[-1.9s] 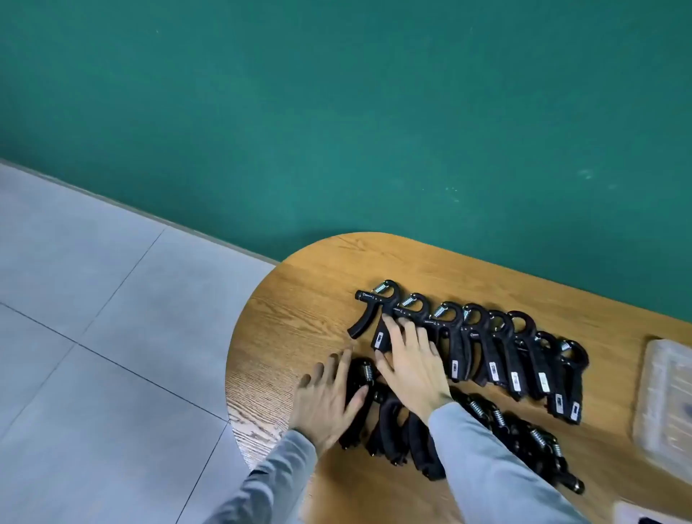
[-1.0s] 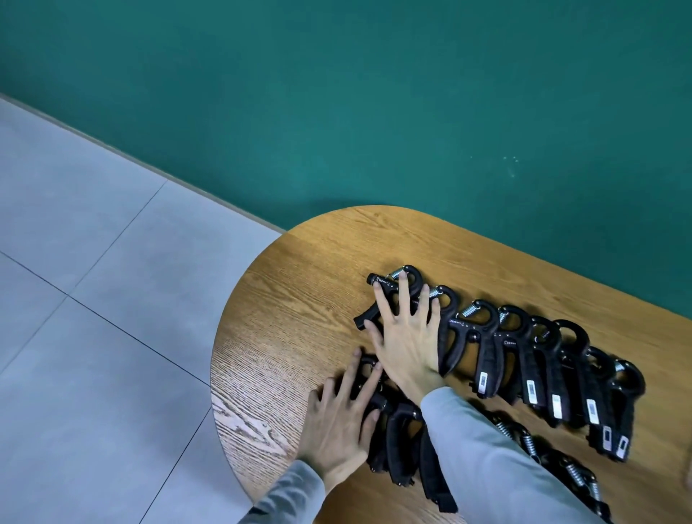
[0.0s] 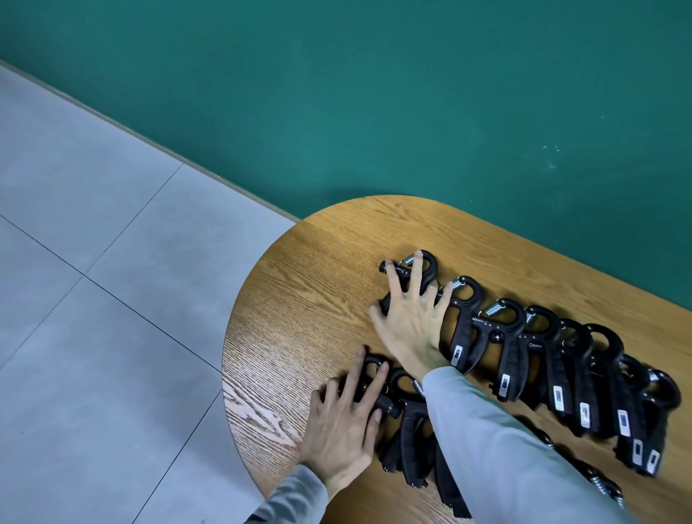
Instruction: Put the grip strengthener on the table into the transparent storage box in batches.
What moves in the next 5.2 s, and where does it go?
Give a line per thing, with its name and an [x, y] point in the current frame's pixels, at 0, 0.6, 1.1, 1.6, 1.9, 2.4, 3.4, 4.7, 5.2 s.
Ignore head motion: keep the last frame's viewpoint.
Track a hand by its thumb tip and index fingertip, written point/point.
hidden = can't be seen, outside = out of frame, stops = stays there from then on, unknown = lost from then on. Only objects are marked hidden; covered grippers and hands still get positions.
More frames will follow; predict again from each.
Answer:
black grip strengthener: [410, 288] [409, 287] [410, 289] [409, 291] [409, 293] [413, 297] outside outside outside
black grip strengthener: [363, 394] [363, 397] [362, 397] [363, 399] [361, 401] [357, 408] [515, 463] outside outside
left hand: [381, 412]/[380, 363] [380, 412]/[382, 365] [376, 416]/[379, 367] [379, 415]/[383, 368] [378, 415]/[384, 367] [373, 430]/[382, 379] [545, 521]/[605, 448] outside outside
right hand: [374, 301]/[396, 262] [377, 303]/[395, 266] [388, 302]/[396, 268] [390, 307]/[394, 270] [391, 309]/[392, 273] [396, 315]/[392, 277] outside outside outside

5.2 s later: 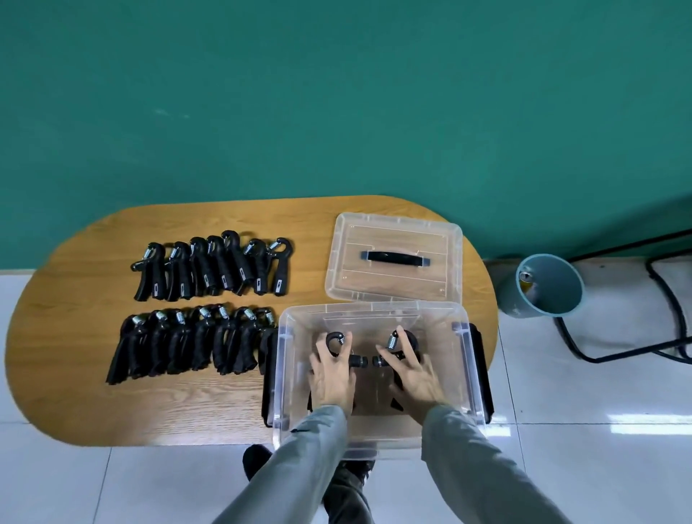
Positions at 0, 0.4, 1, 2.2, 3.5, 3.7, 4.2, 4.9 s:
black grip strengthener: [335, 364] [343, 363] [343, 362] [326, 375] stops
left hand: [345, 371]/[346, 331] [349, 368]/[349, 328] [352, 368]/[353, 334] [280, 361]/[269, 333] [105, 339]/[95, 316] [118, 335]/[106, 315] [135, 333]/[118, 313] [135, 338]/[117, 311]
right hand: [399, 385]/[378, 346] [398, 384]/[380, 344] [413, 373]/[385, 343] [329, 385]/[335, 325] [127, 313]/[131, 285] [135, 296]/[137, 271] [123, 287]/[126, 262] [134, 287]/[132, 255]

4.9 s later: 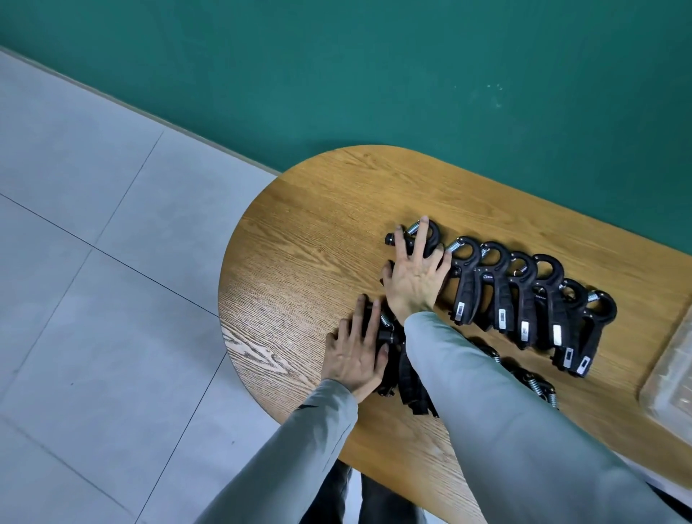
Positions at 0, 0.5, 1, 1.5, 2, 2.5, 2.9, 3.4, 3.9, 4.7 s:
black grip strengthener: [415, 252] [413, 254] [408, 254] [443, 284] [609, 413] outside outside outside outside outside
black grip strengthener: [367, 334] [363, 333] [357, 329] [355, 322] [458, 369] outside outside outside outside outside
left hand: [386, 346]/[371, 300] [379, 346]/[367, 301] [372, 344]/[359, 297] [372, 338]/[361, 281] [476, 404]/[492, 328] outside outside outside outside outside
right hand: [388, 269]/[403, 228] [399, 270]/[399, 236] [404, 273]/[389, 235] [425, 302]/[420, 256] [547, 445]/[580, 384] outside outside outside outside outside

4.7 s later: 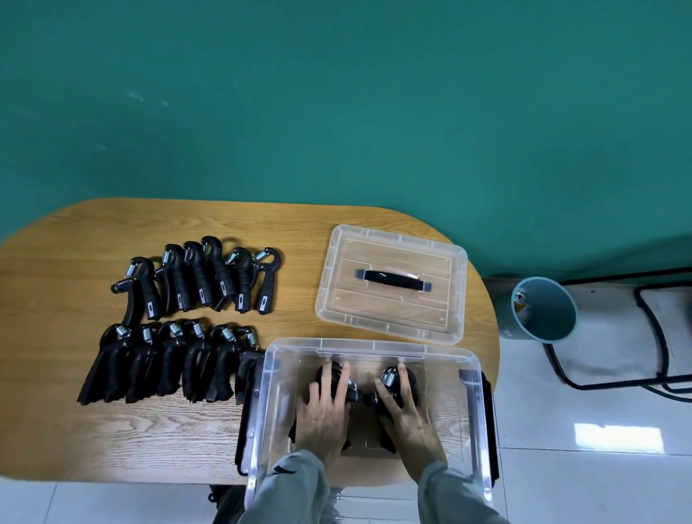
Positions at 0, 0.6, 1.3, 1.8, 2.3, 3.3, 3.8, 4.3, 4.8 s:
black grip strengthener: [138, 287] [138, 287] [138, 287] [138, 287] [138, 287] [128, 284] [141, 286] [131, 292] [122, 297]
black grip strengthener: [108, 360] [108, 360] [108, 360] [108, 360] [108, 360] [108, 360] [100, 352] [92, 356] [66, 359]
left hand: [349, 407]/[343, 369] [344, 419]/[329, 367] [113, 398]/[100, 350] [59, 383]/[60, 353] [118, 376]/[113, 346] [116, 363]/[102, 328] [114, 363]/[95, 325] [105, 369]/[85, 330] [85, 372]/[54, 331]
right hand: [385, 415]/[379, 381] [375, 406]/[367, 375] [147, 391]/[151, 327] [77, 360]/[91, 314] [102, 314]/[107, 281] [101, 305]/[106, 274] [127, 306]/[109, 270] [119, 306]/[97, 278] [120, 311]/[90, 287]

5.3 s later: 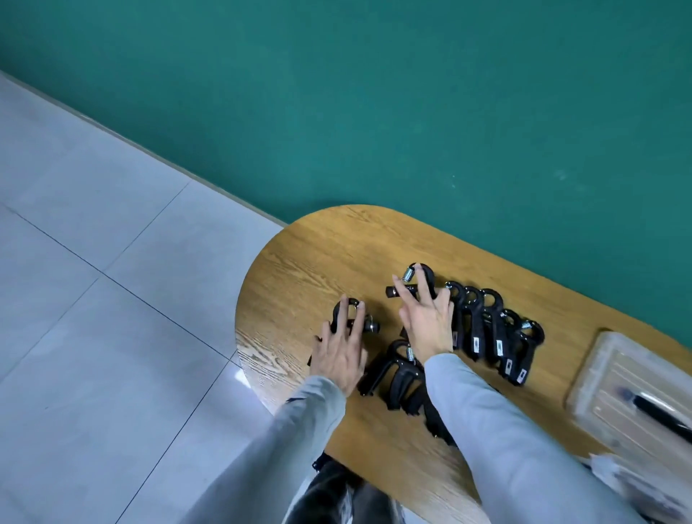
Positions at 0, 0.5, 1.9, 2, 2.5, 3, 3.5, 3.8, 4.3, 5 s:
black grip strengthener: [417, 298] [570, 400] outside outside outside outside stops
black grip strengthener: [345, 327] [458, 371] outside [594, 523] [594, 522] outside stops
left hand: [363, 347]/[358, 301] [480, 403]/[491, 346] outside/[623, 506] outside/[614, 505] outside/[619, 503] outside/[639, 509] [645, 501]/[624, 441] [515, 448]/[485, 398] [424, 424]/[406, 382] [414, 378]/[397, 345]
right hand: [410, 307]/[399, 276] [560, 412]/[558, 373] outside outside outside outside outside [571, 456]/[589, 407] [476, 403]/[484, 364] [438, 341]/[442, 316]

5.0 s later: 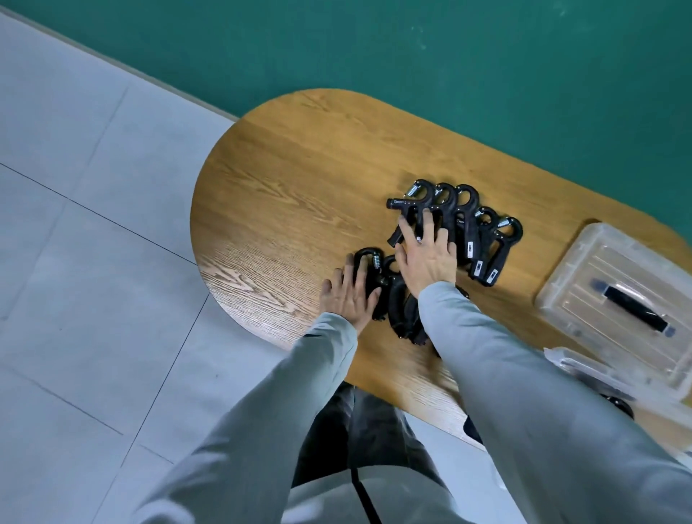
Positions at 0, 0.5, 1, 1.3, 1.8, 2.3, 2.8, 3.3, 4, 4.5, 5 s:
black grip strengthener: [413, 210] [413, 210] [411, 208] [411, 211] [414, 213] [411, 213] [483, 286] [632, 414] [664, 472] [631, 449] [621, 442]
black grip strengthener: [363, 279] [363, 279] [364, 275] [363, 275] [361, 273] [349, 268] [382, 292] [556, 387] [604, 438] [562, 414] [551, 403]
left hand: [376, 287]/[360, 255] [376, 284]/[363, 251] [373, 285]/[364, 252] [370, 284]/[363, 251] [367, 281]/[361, 247] [360, 277]/[354, 239] [391, 303]/[399, 263] [559, 397]/[599, 362] [583, 443]/[659, 424] [559, 428]/[593, 397] [545, 419]/[582, 388]
right hand: [403, 248]/[408, 220] [389, 233]/[397, 199] [389, 236]/[398, 196] [392, 239]/[398, 199] [403, 237]/[399, 205] [398, 241]/[393, 205] [454, 312]/[460, 268] [578, 428]/[619, 391] [633, 489]/[652, 448] [615, 467]/[622, 425] [606, 459]/[616, 419]

